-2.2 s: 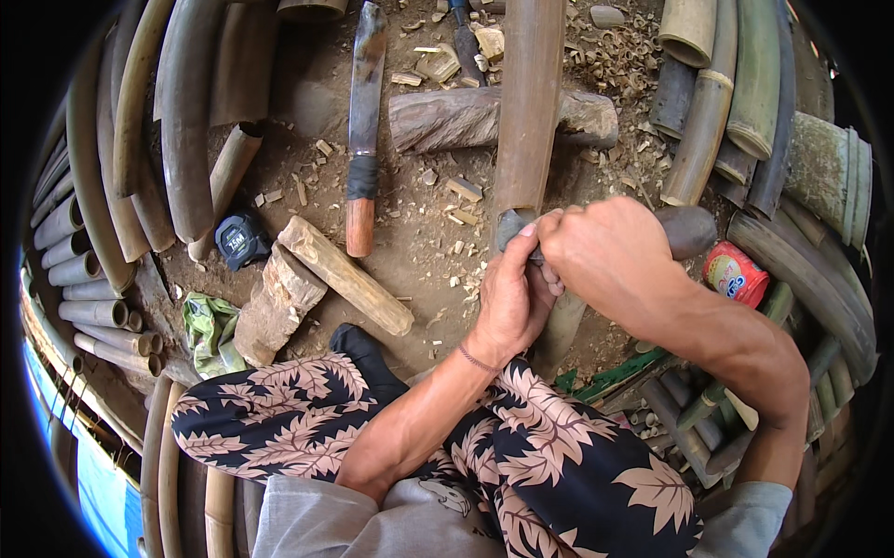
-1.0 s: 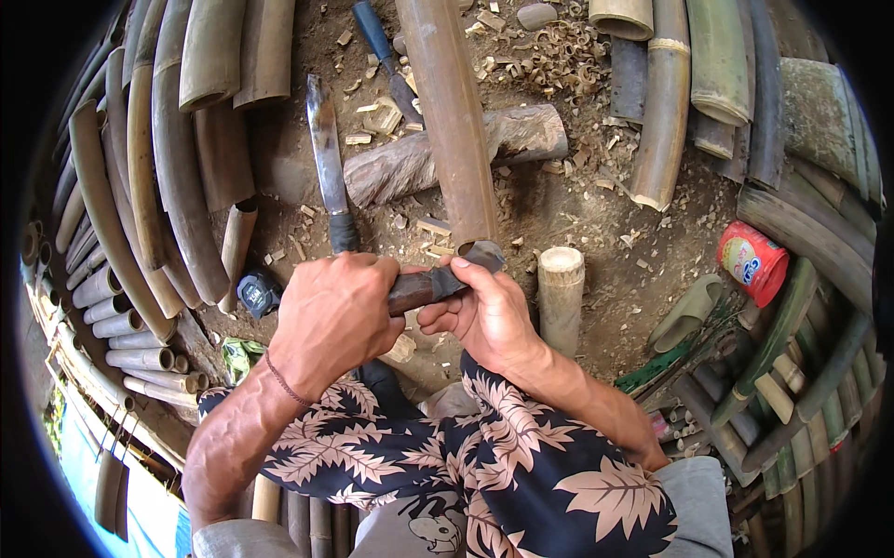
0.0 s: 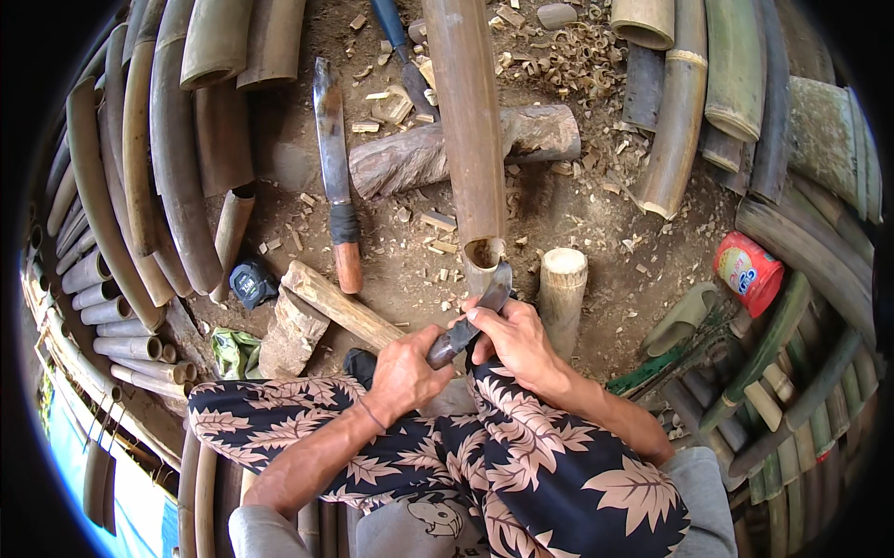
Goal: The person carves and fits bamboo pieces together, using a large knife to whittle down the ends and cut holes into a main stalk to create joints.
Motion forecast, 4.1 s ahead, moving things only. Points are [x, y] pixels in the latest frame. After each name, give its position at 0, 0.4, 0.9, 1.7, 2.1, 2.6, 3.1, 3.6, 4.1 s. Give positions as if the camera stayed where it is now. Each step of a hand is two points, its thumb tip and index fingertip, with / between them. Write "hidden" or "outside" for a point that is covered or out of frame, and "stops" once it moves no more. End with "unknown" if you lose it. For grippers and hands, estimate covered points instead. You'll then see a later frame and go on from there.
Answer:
curved knife with dark handle: [469, 324] [498, 317] [464, 320] [500, 318] [545, 348] [596, 338] [558, 325] [582, 286] [522, 376]
brown bamboo stalk with carved hole: [471, 126] [471, 126] [471, 126] [471, 126] [471, 126] [471, 126] [473, 170] stops
left hand: [447, 362]/[441, 343] [489, 365]/[476, 339] [408, 356]/[413, 332] [488, 369]/[477, 345] [527, 387]/[516, 340] [458, 321]/[427, 282] [498, 302]/[472, 270] [499, 298]/[477, 266] [491, 312]/[480, 266]
right hand: [471, 307]/[463, 311] [490, 298]/[483, 304] [473, 310]/[455, 312] [495, 299]/[491, 305] [560, 392]/[572, 380] [569, 330]/[598, 317] [528, 330]/[545, 304] [594, 266]/[586, 267] [498, 401]/[503, 391]

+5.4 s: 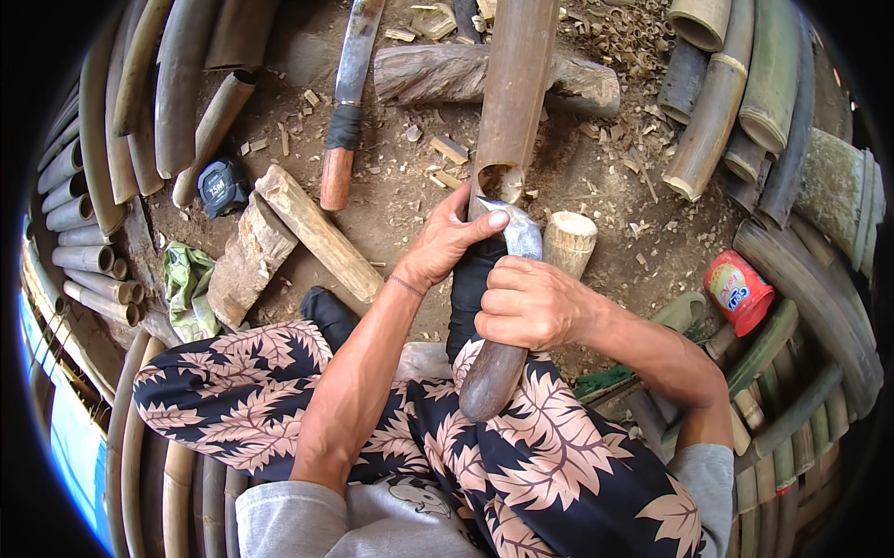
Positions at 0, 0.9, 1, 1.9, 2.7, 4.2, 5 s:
curved knife with dark handle: [514, 300] [620, 189] [621, 179] [638, 246] [648, 274] stops
short pale bamboo peg: [321, 234] [321, 234] [321, 234] [340, 241] [478, 303] [620, 289] [612, 307]
thick frayed bamboo mallet: [567, 251] [567, 251] [567, 251] [567, 251] [571, 320] outside outside
left hand: [507, 215]/[502, 183] [525, 189]/[501, 198] [523, 186]/[498, 200] [329, 250]/[316, 240] outside/[570, 502] [569, 467]/[644, 406] [518, 465]/[601, 423]
right hand: [501, 336]/[500, 323] [589, 177]/[600, 164] [594, 159]/[603, 152] [626, 272]/[652, 248] [539, 397]/[575, 361] outside/[607, 531] outside

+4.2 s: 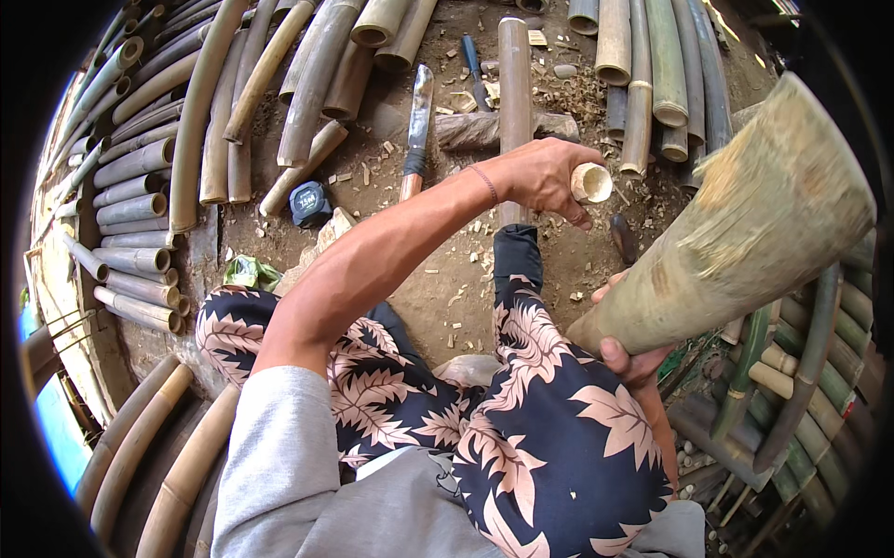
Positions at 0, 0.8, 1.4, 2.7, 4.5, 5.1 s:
brown bamboo stalk with carved hole: [515, 119] [515, 119] [515, 119] [505, 167] [476, 175] [480, 166]
short pale bamboo peg: [584, 186] [556, 184] hidden [466, 162] [430, 169] [443, 168]
thick frayed bamboo mallet: [726, 230] [705, 197] [579, 201] [598, 255] [604, 271] [604, 271]
gray-tan bamboo stalk with pale node ring: [640, 70] [640, 70] [640, 70] [640, 70] [499, 177] [496, 172]
left hand: [582, 224]/[597, 175] [551, 213]/[577, 177] [547, 220]/[579, 188] [445, 165]/[433, 166] [523, 274]/[469, 228] [527, 274]/[469, 225]
right hand: [591, 339]/[633, 259] [572, 344]/[631, 267] [554, 323]/[593, 256] [622, 269]/[651, 253] [515, 268]/[521, 248] [523, 239]/[526, 220]

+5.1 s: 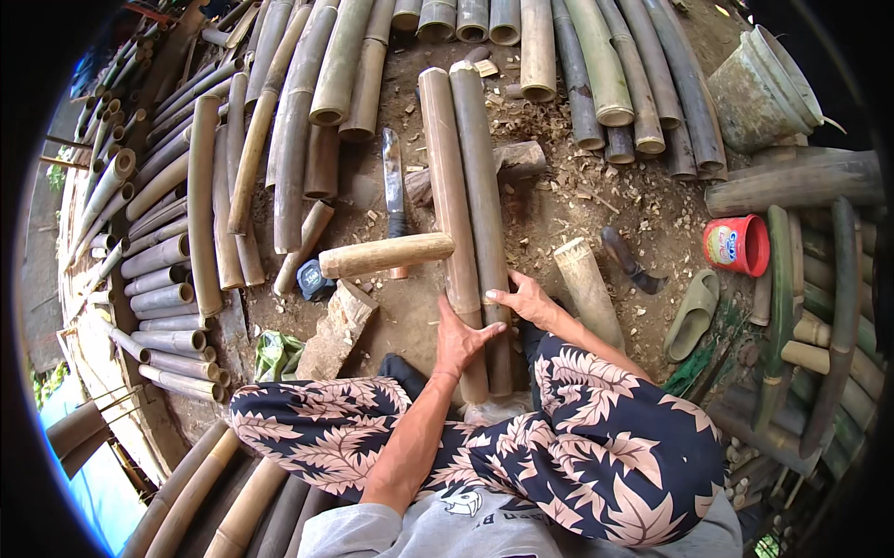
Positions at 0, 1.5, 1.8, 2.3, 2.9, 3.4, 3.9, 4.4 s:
curved knife with dark handle: [630, 265] [757, 319] [744, 332] [636, 264] [584, 246] [548, 258] [537, 268] [606, 253]
brown bamboo stalk with carved hole: [453, 223] [464, 289] [462, 280] [442, 217] [449, 196] [452, 202] [452, 201] [446, 209]
left hand: [502, 324]/[442, 288] [505, 346]/[443, 303] [505, 345]/[443, 301] [495, 334]/[427, 289] [500, 311]/[432, 269] [500, 305]/[437, 265] [498, 304]/[438, 266] [494, 309]/[434, 273]
right hand: [489, 294]/[498, 269] [750, 340]/[742, 318] [750, 349]/[743, 318] [632, 259]/[622, 237] [571, 221]/[562, 207] [529, 241]/[527, 229] [520, 244]/[521, 236] [567, 231]/[574, 232]

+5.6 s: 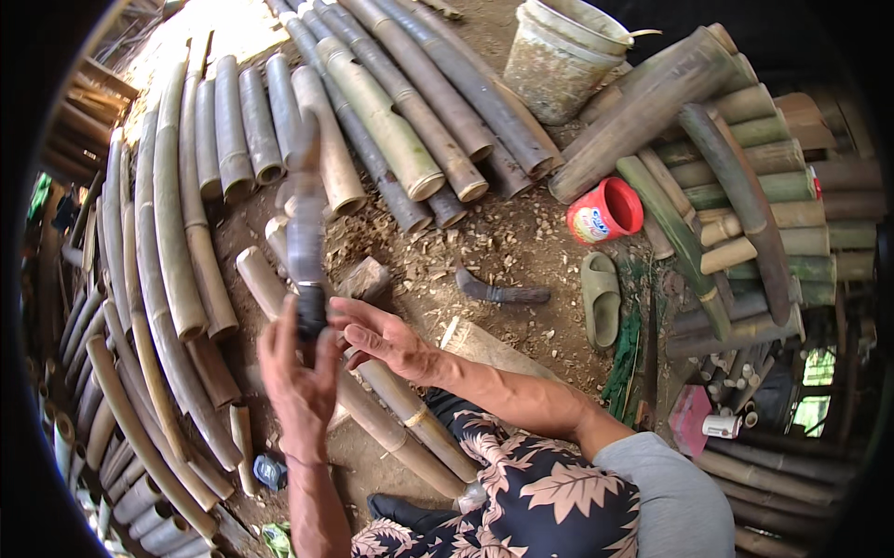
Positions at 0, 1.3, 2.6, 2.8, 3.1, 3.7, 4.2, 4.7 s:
machete with wooden handle: [307, 258] [502, 307] [452, 326] [498, 301] [525, 308] [567, 361] [579, 352] [538, 355]
brown bamboo stalk with carved hole: [342, 384] [262, 488] [277, 440] [282, 442] [252, 396] [160, 476] [209, 461] [209, 461]
short pale bamboo peg: hidden [331, 436] [355, 425] [355, 426] [233, 427] [141, 496] [191, 482] [191, 482]
left hand: [321, 340]/[285, 306] [331, 542]/[306, 514] [342, 500]/[314, 477] [336, 505]/[300, 479] [290, 492]/[237, 474] [194, 517]/[156, 515] [333, 455]/[302, 449] [401, 430]/[387, 417]
right hand: [358, 334]/[339, 302] [490, 382]/[485, 363] [449, 339]/[453, 327] [500, 318]/[499, 304] [536, 371]/[528, 330] [581, 443]/[593, 406] [599, 475]/[617, 443] [607, 501]/[627, 472]

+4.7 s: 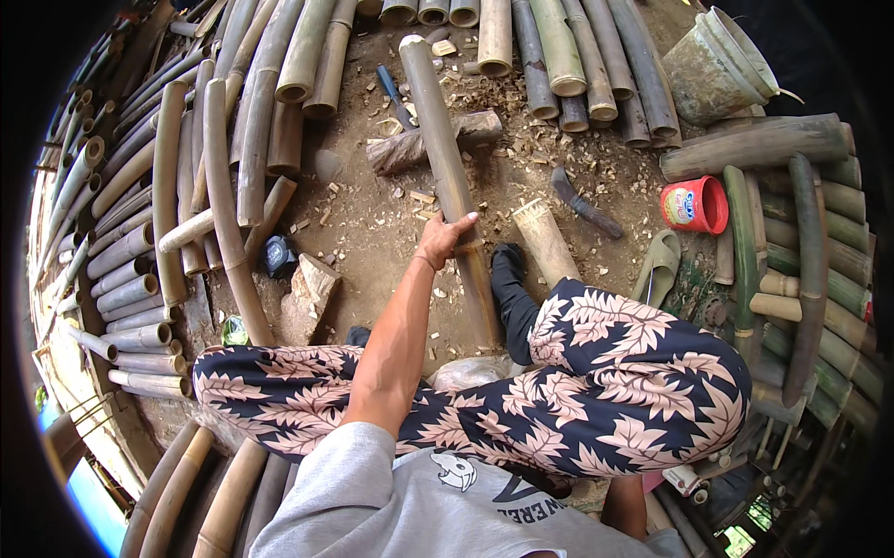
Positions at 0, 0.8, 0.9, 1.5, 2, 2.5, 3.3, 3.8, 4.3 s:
machete with wooden handle: [613, 228] [548, 167] [521, 137] [378, 140] [376, 158] [378, 164] [376, 163] [373, 149] [393, 208]
thick frayed bamboo mallet: [546, 244] [546, 244] [546, 244] [551, 229] [579, 100] [466, 116] [469, 122] [500, 92] [556, 103]
gray-tan bamboo stalk with pale node ring: [453, 193] [441, 140] [443, 127] [438, 115] stops
left hand: [469, 214]/[453, 209] [473, 191]/[444, 185] [491, 171]/[455, 162] [371, 144]/[339, 156] [373, 161]/[338, 170] [372, 169]/[344, 173] [375, 167]/[338, 180] [367, 156]/[333, 153] [362, 222]/[358, 213]
right hand: [614, 419]/[641, 398] [550, 238]/[569, 204] [527, 204]/[544, 169] [559, 272]/[576, 246] [570, 155]/[577, 125] [505, 143]/[507, 84] [508, 157]/[509, 102] [511, 137]/[532, 78] [543, 139]/[562, 102]

